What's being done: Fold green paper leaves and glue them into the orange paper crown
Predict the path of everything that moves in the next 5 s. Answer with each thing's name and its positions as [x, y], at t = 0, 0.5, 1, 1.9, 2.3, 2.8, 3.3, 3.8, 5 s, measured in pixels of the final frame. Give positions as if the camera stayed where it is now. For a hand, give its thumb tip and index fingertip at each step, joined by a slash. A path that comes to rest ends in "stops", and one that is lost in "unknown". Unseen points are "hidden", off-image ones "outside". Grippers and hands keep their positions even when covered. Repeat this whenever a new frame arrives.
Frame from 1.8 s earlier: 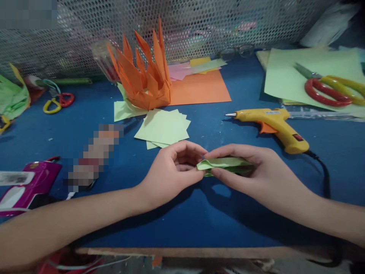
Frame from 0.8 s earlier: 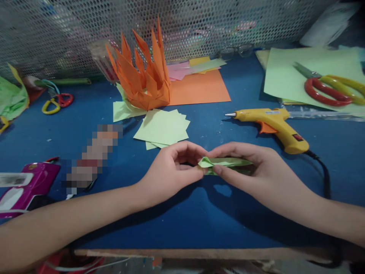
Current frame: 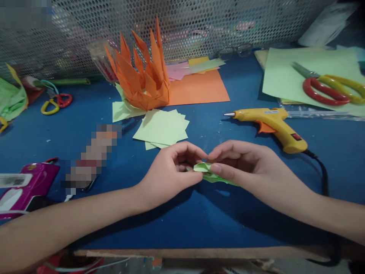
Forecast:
folded green paper leaves: [211, 172] [215, 172] [217, 172] [213, 184] [211, 186] [215, 183] [212, 189] [212, 186] [215, 175]
left hand: [206, 176]/[207, 163] [217, 181]/[207, 151] [216, 168]/[204, 149] [219, 175]/[208, 151] [219, 177]/[207, 151] [222, 167]/[207, 176] [214, 169]/[202, 185] [216, 167]/[202, 186] [221, 174]/[205, 173]
right hand: [206, 173]/[209, 165] [210, 169]/[213, 156] [212, 166]/[210, 153] [211, 174]/[229, 187] [210, 173]/[216, 187] [216, 167]/[229, 187] [214, 183]/[228, 195] [212, 182]/[227, 196] [210, 180]/[215, 178]

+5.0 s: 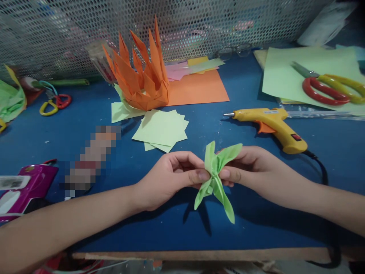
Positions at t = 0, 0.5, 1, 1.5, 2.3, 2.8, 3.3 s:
folded green paper leaves: [215, 177] [214, 182] [212, 176] [205, 173] [195, 161] [190, 160] [193, 167]
yellow hot glue gun: [269, 121] [269, 121] [269, 121] [269, 121] [262, 106] [258, 120] [261, 125]
left hand: [221, 176]/[205, 174] [225, 191]/[207, 177] [220, 184]/[203, 175] [221, 191]/[210, 175] [208, 168]/[201, 163] [206, 165]/[190, 161] [211, 180]/[199, 166]
right hand: [210, 181]/[215, 180] [207, 180]/[213, 182] [208, 178]/[214, 175] [222, 173]/[216, 179] [251, 123]/[261, 119] [246, 145]/[272, 139] [253, 143]/[268, 138]

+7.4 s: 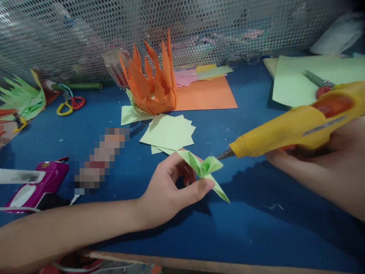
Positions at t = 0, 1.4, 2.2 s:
yellow hot glue gun: [308, 128] [303, 135] [305, 134]
left hand: [214, 183]/[199, 175] [226, 186]/[204, 172] [220, 188]/[206, 171]
right hand: [265, 145]/[284, 143] [269, 146]/[301, 157] [269, 146]/[305, 162]

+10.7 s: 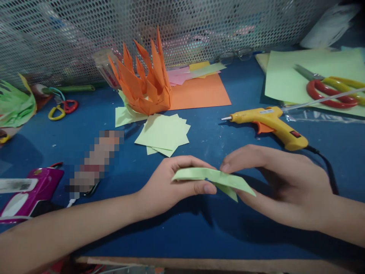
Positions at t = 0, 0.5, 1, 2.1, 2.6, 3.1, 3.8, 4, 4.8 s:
folded green paper leaves: [212, 177] [215, 167] [224, 183] [225, 200] [221, 194] [220, 190] [219, 186] stops
left hand: [221, 191]/[216, 178] [211, 188]/[213, 168] [219, 203]/[226, 196] [224, 210]/[224, 210] [218, 193]/[217, 197] [218, 190]/[215, 194] [213, 188]/[208, 197] [215, 189]/[212, 190] [212, 187]/[215, 179]
right hand: [232, 181]/[228, 176] [236, 161]/[232, 163] [235, 165]/[231, 169] [223, 175]/[221, 182] [221, 170]/[226, 170] [219, 184]/[223, 181] [225, 182]/[226, 186] [226, 186]/[225, 188] [232, 189]/[227, 197]

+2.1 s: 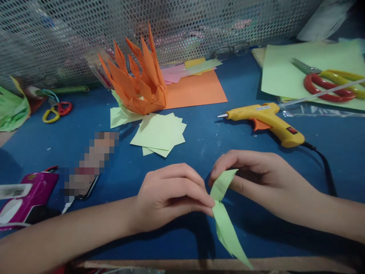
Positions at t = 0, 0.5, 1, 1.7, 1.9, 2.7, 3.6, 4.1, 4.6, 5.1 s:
folded green paper leaves: [218, 202] [215, 196] [214, 191] [213, 188] [213, 189] [211, 189] [213, 195] [216, 198] [214, 194] [207, 174]
left hand: [218, 212]/[217, 212] [212, 195]/[211, 199] [212, 192]/[209, 196] [207, 189]/[201, 199] [209, 191]/[205, 191] [206, 188]/[207, 180] [203, 189]/[224, 192] [224, 205]/[221, 197] [220, 196]/[216, 196] [189, 160]/[194, 169]
right hand: [216, 175]/[215, 182] [215, 171]/[220, 170] [213, 185]/[217, 181] [219, 183]/[219, 187] [219, 187]/[218, 189] [226, 190]/[220, 199] [224, 195]/[222, 203] [220, 200]/[226, 210] [217, 195]/[217, 197] [216, 169]/[212, 171]

